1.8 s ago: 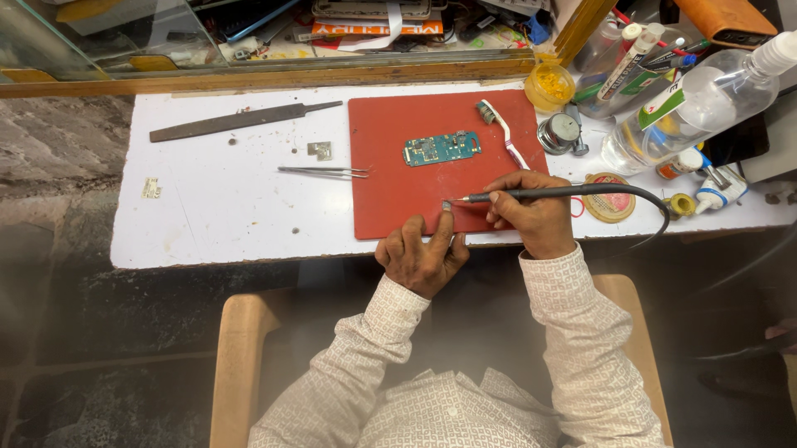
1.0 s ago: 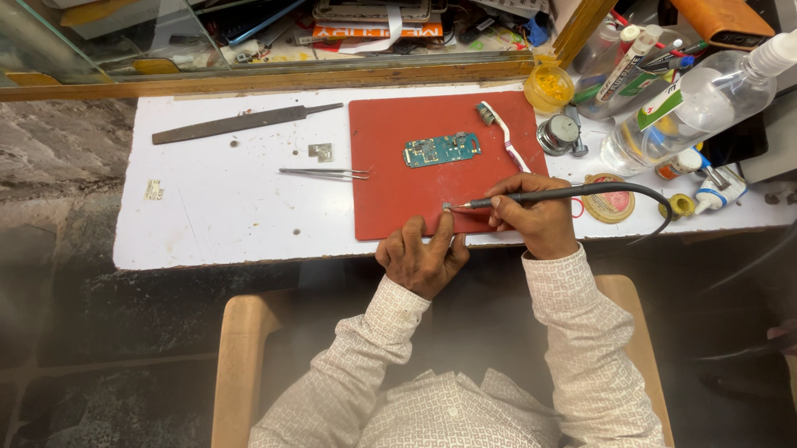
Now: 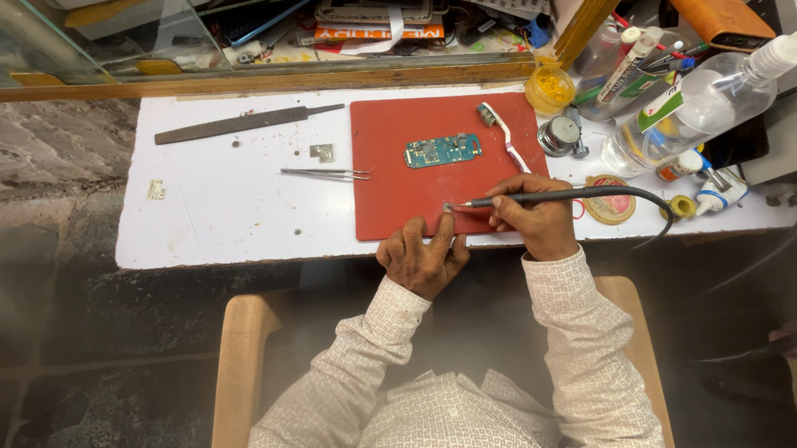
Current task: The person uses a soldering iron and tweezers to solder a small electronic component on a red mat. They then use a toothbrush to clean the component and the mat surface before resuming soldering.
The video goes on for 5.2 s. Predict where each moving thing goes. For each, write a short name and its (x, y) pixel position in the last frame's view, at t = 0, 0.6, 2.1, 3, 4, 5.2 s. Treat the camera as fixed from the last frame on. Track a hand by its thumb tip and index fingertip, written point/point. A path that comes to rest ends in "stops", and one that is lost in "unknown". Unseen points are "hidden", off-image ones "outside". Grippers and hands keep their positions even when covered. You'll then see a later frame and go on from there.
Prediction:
left hand: (461, 235)/(443, 216) (461, 234)/(443, 216) (445, 199)/(424, 198) stops
right hand: (496, 198)/(492, 195) (500, 196)/(496, 193) (500, 203)/(495, 196) stops

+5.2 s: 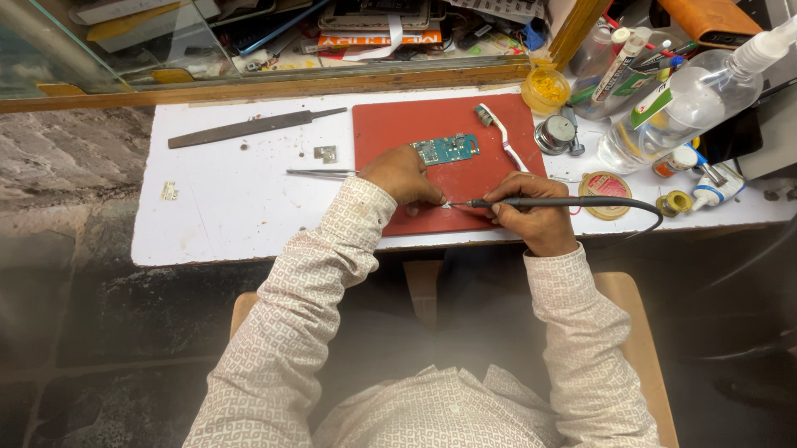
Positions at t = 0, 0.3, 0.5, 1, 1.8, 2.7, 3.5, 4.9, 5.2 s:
left hand: (441, 202)/(424, 201) (441, 201)/(424, 199) (440, 201)/(423, 199) (440, 200)/(422, 200) (440, 201)/(422, 202) (469, 262)/(446, 214) stops

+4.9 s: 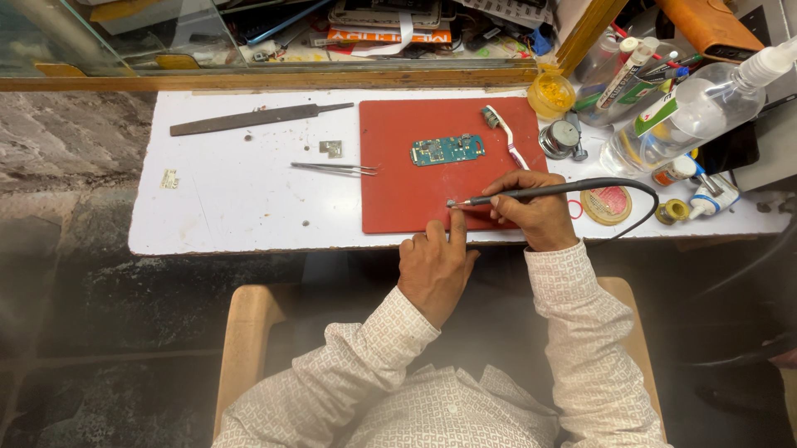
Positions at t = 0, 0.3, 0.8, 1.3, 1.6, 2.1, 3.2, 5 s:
black corded soldering iron: (523, 193) (523, 192) (524, 194) (523, 196) (521, 196) (523, 198) (584, 245) outside
left hand: (474, 258)/(452, 211) (474, 258)/(452, 211) (474, 258)/(452, 211) (474, 259)/(453, 212) (474, 259)/(453, 211) (474, 259)/(453, 211) (474, 240)/(461, 213) (444, 201)/(443, 172)
right hand: (496, 200)/(489, 193) (496, 198)/(490, 192) (496, 199)/(491, 192) (499, 199)/(492, 192) (496, 200)/(489, 193) (501, 199)/(495, 193) (570, 237)/(562, 230) outside

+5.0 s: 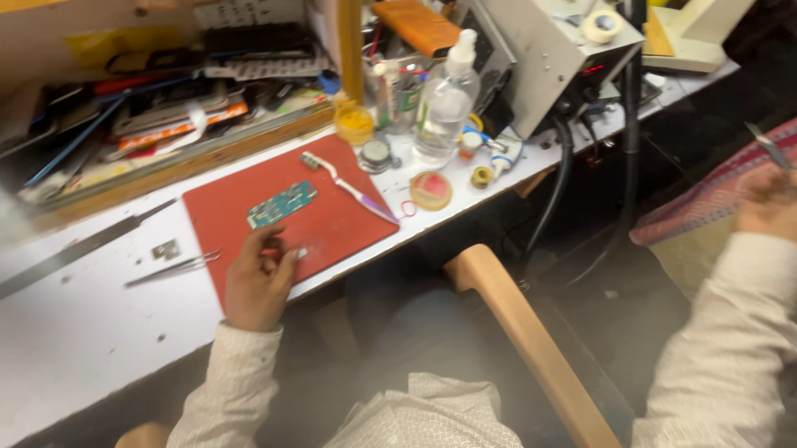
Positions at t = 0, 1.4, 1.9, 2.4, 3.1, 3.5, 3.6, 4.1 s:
black corded soldering iron: (785, 165) hidden (684, 90) (692, 95) (689, 52) (687, 54) (688, 50) (662, 34)
left hand: (294, 255)/(281, 230) (298, 258)/(291, 246) (284, 259)/(275, 247) (272, 259)/(264, 246) (273, 266)/(263, 253) (277, 262)/(267, 250) stops
right hand: outside/(795, 174) (608, 37)/(610, 41) (719, 98)/(710, 99) (694, 128)/(729, 105) (714, 61)/(716, 44) (719, 65)/(748, 30) (728, 56)/(752, 26) (469, 185)/(470, 179)

